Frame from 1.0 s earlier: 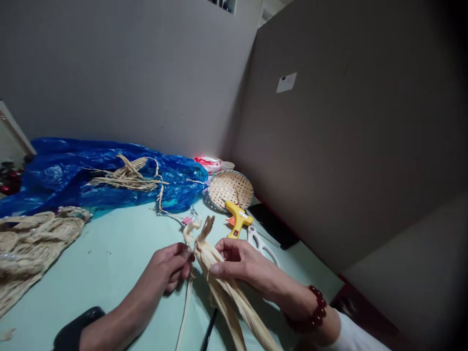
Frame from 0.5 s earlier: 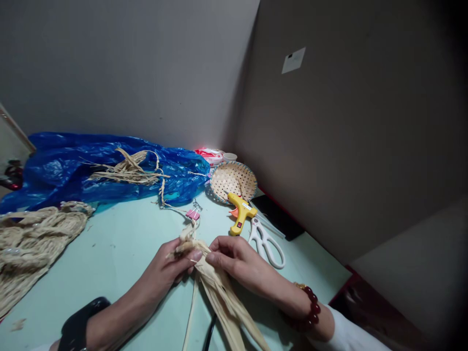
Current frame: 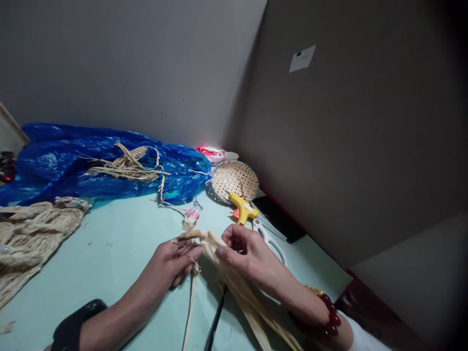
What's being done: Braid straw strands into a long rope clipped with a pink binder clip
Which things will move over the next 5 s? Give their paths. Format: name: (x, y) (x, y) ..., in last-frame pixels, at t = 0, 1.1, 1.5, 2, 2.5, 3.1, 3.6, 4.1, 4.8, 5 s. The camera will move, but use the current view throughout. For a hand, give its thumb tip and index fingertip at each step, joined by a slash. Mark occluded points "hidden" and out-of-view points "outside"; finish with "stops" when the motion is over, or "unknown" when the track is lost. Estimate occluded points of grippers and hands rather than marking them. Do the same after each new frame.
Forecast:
bundle of wide straw strips: (227, 273) (211, 268) (213, 268) (214, 270) (217, 270) (217, 271) (216, 271) (215, 270) (309, 178) (333, 162)
left hand: (206, 248)/(194, 260) (203, 245)/(201, 252) (205, 256)/(205, 248) (207, 252)/(207, 246) (206, 249)/(202, 251) (204, 252)/(204, 252) (205, 251)/(207, 245) (199, 258)/(202, 257) (201, 253)/(189, 261) (199, 249)/(190, 257)
right hand: (219, 249)/(227, 251) (212, 259)/(216, 235) (214, 256)/(211, 252) (208, 250)/(207, 249) (206, 254)/(208, 246) (210, 252)/(209, 243) (203, 252)/(202, 242) (198, 254)/(197, 237) (285, 137)/(285, 148) (315, 127)/(311, 132)

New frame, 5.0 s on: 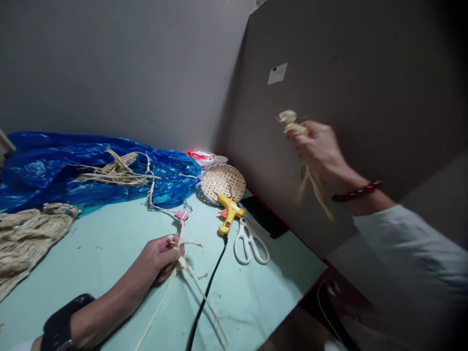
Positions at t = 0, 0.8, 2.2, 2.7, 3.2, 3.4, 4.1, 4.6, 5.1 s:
bundle of wide straw strips: (304, 164) (267, 218) stops
left hand: (187, 247)/(178, 254) (187, 243)/(177, 253) (182, 238)/(178, 256) (182, 239)/(175, 258) (186, 242)/(183, 254) (185, 240)/(186, 254) (178, 243)/(176, 256) (174, 244)/(172, 235) (170, 249)/(168, 266)
right hand: (287, 134)/(285, 138) (194, 297)/(183, 290) (191, 247)/(199, 266) (196, 247)/(184, 249) (187, 254)/(178, 245) (179, 270)/(171, 265) (169, 248)/(173, 259) (177, 245)/(172, 257) (181, 245)/(181, 253)

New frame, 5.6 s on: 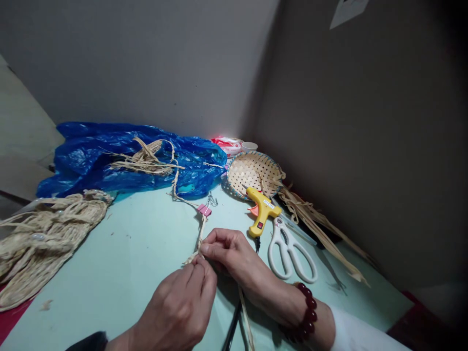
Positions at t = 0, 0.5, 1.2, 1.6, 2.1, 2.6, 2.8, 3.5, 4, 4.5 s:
left hand: (200, 284)/(215, 264) (212, 246)/(212, 260) (210, 256)/(199, 273) (209, 248)/(201, 267) (205, 252)/(202, 268) (199, 259)/(191, 290) (202, 263)/(200, 292) (200, 278)/(205, 289) (214, 256)/(208, 267) (207, 259)/(194, 278)
right hand: (200, 249)/(204, 256) (207, 244)/(211, 260) (214, 267)/(213, 272) (212, 284)/(199, 280) (198, 254)/(206, 274) (206, 259)/(205, 272) (207, 255)/(208, 277) (207, 255)/(206, 266) (214, 258)/(210, 278) (211, 272)/(210, 279)

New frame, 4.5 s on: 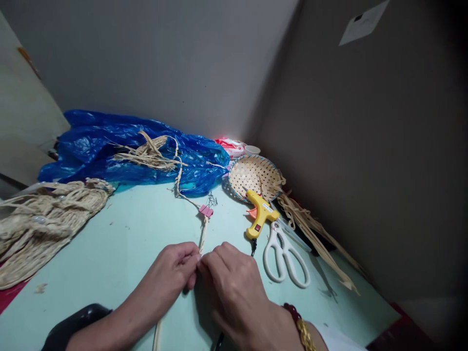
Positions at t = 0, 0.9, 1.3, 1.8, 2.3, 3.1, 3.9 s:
left hand: (204, 256)/(190, 274) (200, 259)/(195, 286) (202, 264)/(196, 297) (204, 296)/(210, 303) (215, 252)/(208, 269) (207, 263)/(201, 276) (204, 260)/(197, 270)
right hand: (207, 268)/(205, 275) (204, 253)/(200, 274) (209, 260)/(209, 282) (201, 258)/(197, 268) (210, 252)/(208, 259) (215, 276)/(211, 287) (198, 262)/(202, 278)

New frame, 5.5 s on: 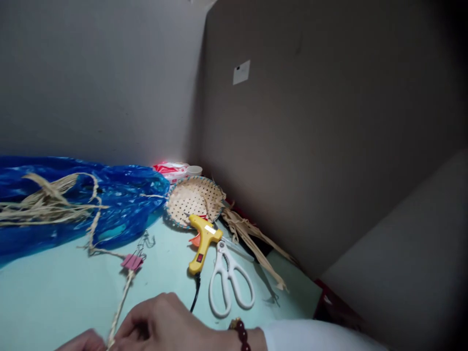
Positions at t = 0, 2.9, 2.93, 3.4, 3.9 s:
bundle of wide straw strips: (249, 237) (250, 243) (247, 237) (221, 147) (78, 229)

